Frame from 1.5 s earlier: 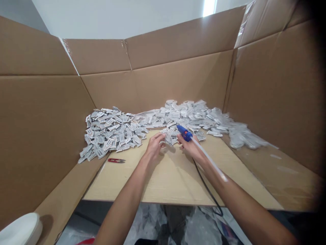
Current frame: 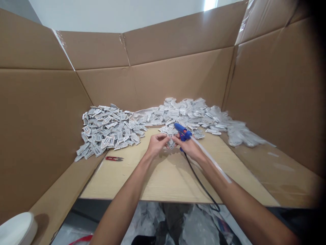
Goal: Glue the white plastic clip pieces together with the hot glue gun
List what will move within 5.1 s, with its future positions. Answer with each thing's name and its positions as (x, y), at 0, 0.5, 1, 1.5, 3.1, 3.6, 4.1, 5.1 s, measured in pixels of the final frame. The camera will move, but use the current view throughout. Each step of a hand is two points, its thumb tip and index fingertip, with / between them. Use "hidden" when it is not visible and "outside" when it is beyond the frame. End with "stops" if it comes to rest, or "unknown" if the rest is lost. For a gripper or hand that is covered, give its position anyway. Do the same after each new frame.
blue hot glue gun: (182, 131) (180, 133) (179, 134) (178, 134) hidden hidden (186, 131) (171, 141)
white plastic clip piece: (171, 142) (163, 136) (164, 137) (163, 138) hidden hidden hidden hidden
left hand: (172, 137)/(171, 141) (164, 134)/(164, 137) (165, 134)/(164, 137) (165, 134)/(164, 137) (108, 103)/(107, 106) (157, 112)/(158, 114) (222, 239)/(222, 232) (162, 140)/(158, 141)
right hand: (171, 135)/(176, 140) (176, 131)/(177, 144) (173, 132)/(176, 145) (173, 135)/(181, 150) unknown

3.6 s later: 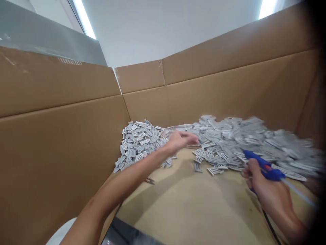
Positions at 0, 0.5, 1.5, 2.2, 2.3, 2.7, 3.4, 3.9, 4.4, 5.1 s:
blue hot glue gun: hidden (238, 166) (212, 172) (228, 163) (228, 165) (224, 170) (222, 171) (221, 174) (216, 172) (215, 176)
white plastic clip piece: (198, 167) (198, 167) (196, 164) (207, 169) (207, 171) (204, 179) (208, 178) (206, 179) (196, 171) (196, 171)
left hand: (198, 138)/(198, 140) outside (198, 167)/(193, 167) (212, 172)/(204, 164) (215, 174)/(207, 165) (218, 185)/(210, 173) (217, 178)/(209, 173) (220, 182)/(210, 175) (199, 167)/(200, 169) (205, 179)/(201, 170)

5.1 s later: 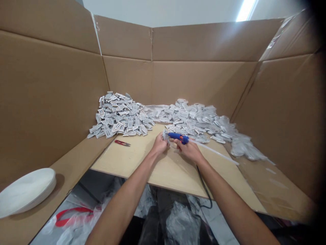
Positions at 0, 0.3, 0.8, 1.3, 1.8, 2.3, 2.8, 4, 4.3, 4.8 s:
blue hot glue gun: (178, 137) (179, 137) (173, 140) (189, 132) (184, 134) (183, 134) (182, 135) (188, 131) (187, 134) (186, 137)
white plastic clip piece: (166, 136) (165, 135) (164, 135) (173, 138) (170, 138) (168, 138) (168, 138) (153, 130) hidden hidden
left hand: (171, 141)/(170, 135) (172, 138)/(170, 136) (169, 139)/(166, 132) (176, 137)/(172, 139) (171, 132)/(169, 134) (168, 134)/(166, 138) (170, 133)/(168, 138) (153, 123)/(151, 122) (152, 119)/(148, 116) (171, 139)/(173, 137)
right hand: (175, 138)/(177, 146) (175, 139)/(176, 146) (174, 144)/(174, 144) (180, 135)/(181, 138) (175, 137)/(177, 141) (180, 133)/(180, 144) (178, 135)/(181, 147) (183, 131)/(188, 138) (182, 133)/(184, 138) (183, 145)/(183, 143)

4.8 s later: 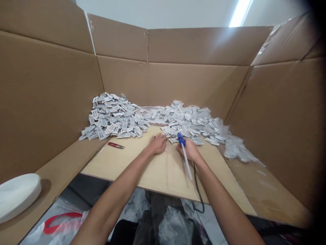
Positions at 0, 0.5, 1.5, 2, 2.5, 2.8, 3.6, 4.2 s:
white plastic clip piece: hidden hidden (172, 140) (170, 141) (170, 140) (171, 139) (169, 137) (164, 134)
left hand: (166, 141)/(169, 140) (165, 137)/(164, 139) (176, 138)/(175, 138) (169, 135)/(168, 137) (169, 135)/(168, 140) (171, 137)/(169, 136) (173, 136)/(171, 136) (169, 138)/(167, 132)
right hand: (178, 147)/(178, 145) (176, 152)/(175, 148) (175, 137)/(177, 139) (174, 139)/(176, 140) (173, 138)/(174, 140) (176, 137)/(176, 139) (173, 137)/(177, 141) (173, 136)/(175, 145)

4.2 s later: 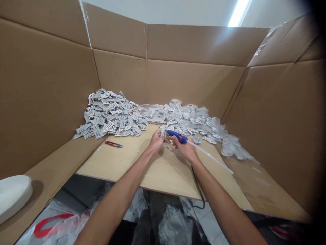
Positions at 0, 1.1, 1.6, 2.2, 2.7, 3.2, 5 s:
white plastic clip piece: (163, 133) (162, 132) (161, 137) (164, 140) (164, 140) (163, 140) hidden
left hand: (168, 137)/(166, 130) (166, 138)/(164, 129) (162, 134)/(161, 136) (163, 134)/(164, 136) (164, 134)/(165, 136) (165, 133)/(165, 135) (169, 144)/(167, 143)
right hand: (172, 135)/(174, 144) (172, 137)/(174, 138) (174, 134)/(175, 143) (173, 135)/(176, 144) (173, 135)/(175, 142) (169, 140)/(172, 143) (178, 150)/(180, 149)

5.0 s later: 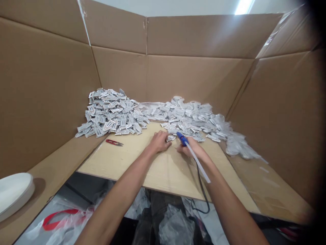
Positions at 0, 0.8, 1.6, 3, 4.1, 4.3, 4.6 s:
blue hot glue gun: (182, 139) (183, 132) (184, 132) (179, 134) stops
white plastic clip piece: (171, 138) (173, 138) (172, 138) (164, 131) (165, 135) stops
left hand: (170, 142)/(168, 141) (177, 140)/(177, 138) (178, 138)/(176, 138) (170, 133)/(169, 129) (167, 130)/(164, 134) stops
right hand: (180, 148)/(182, 147) (180, 139)/(181, 137) (175, 135)/(179, 135) (173, 135)/(177, 143) (175, 133)/(177, 143) (175, 133)/(177, 142) (175, 133)/(179, 144)

